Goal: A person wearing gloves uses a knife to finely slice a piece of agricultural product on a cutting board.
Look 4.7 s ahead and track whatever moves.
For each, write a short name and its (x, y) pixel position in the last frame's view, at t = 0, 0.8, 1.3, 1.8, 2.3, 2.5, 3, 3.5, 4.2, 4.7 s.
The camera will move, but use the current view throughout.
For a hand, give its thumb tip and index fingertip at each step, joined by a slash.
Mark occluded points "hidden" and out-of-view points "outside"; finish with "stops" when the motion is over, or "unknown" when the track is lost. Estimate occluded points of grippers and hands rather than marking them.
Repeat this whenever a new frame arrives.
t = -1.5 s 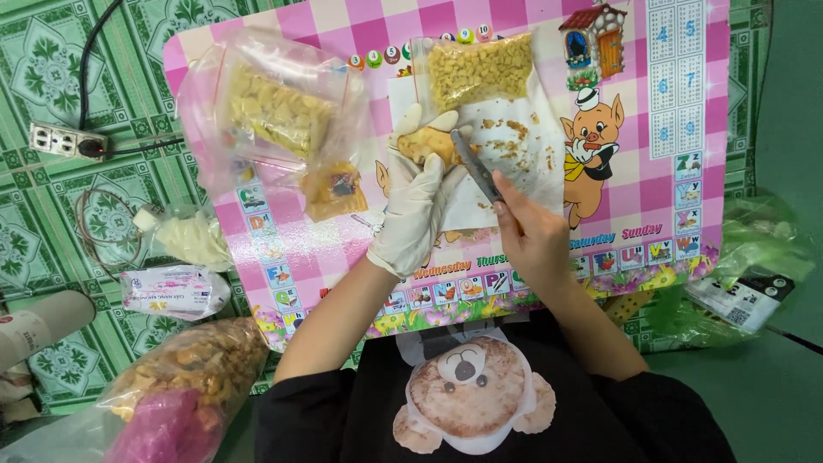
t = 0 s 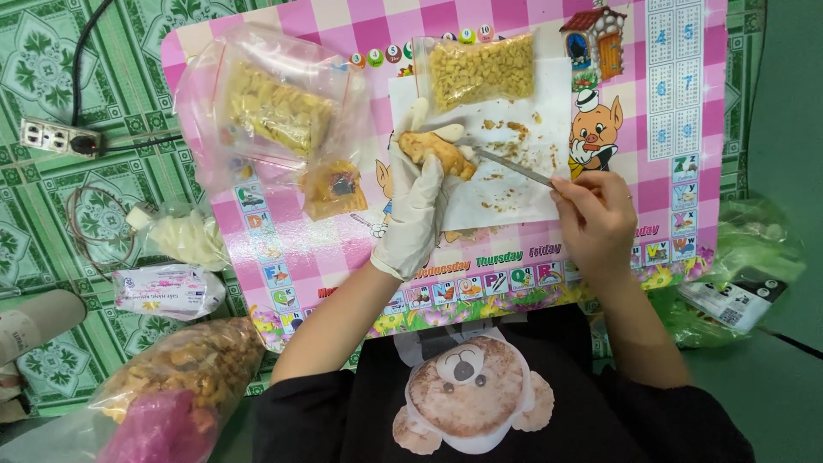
yellow-brown ginger root: (437, 153) (436, 155) (440, 155) (440, 155) (440, 152) (448, 154) (460, 163) stops
knife with yellow handle: (545, 181) (568, 198) (562, 182) (590, 183) (593, 161) (551, 144) (535, 156) (532, 163) (533, 167) (533, 171)
left hand: (435, 154)/(391, 118) (433, 154)/(392, 118) (433, 154)/(395, 118) (435, 155)/(420, 108) (436, 154)/(414, 108) (438, 151)/(413, 106) (446, 153)/(447, 95) (449, 148)/(454, 92) (450, 146)/(454, 92) (473, 159)/(464, 102)
right hand: (557, 187)/(555, 182) (581, 203)/(583, 198) (582, 180)/(576, 180) (613, 182)/(602, 182) (608, 160)/(597, 155) (559, 141)/(556, 130) (541, 157)/(545, 150) (522, 166)/(536, 158) (522, 169)/(535, 162) (525, 167)/(536, 165)

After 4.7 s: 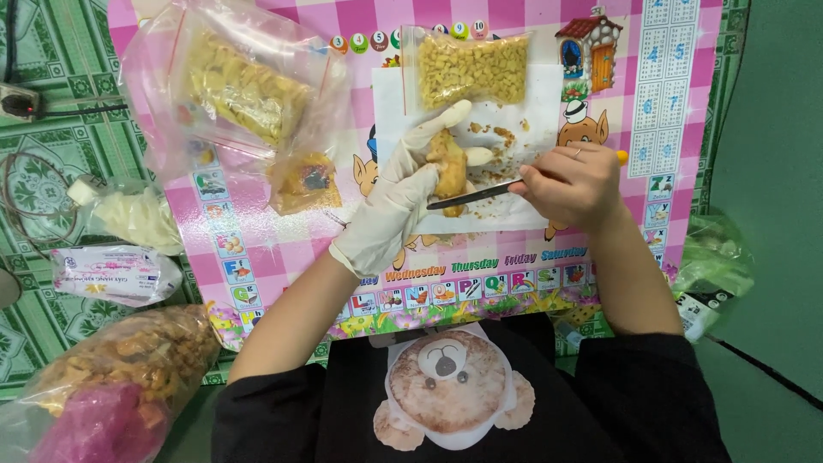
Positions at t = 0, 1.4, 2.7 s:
knife with yellow handle: (521, 184) (524, 191) (537, 154)
left hand: (462, 169)/(457, 106) (442, 159)/(444, 105) (443, 149)/(459, 97)
right hand: (512, 179)/(523, 177) (507, 197)/(524, 188) (522, 156)/(541, 154)

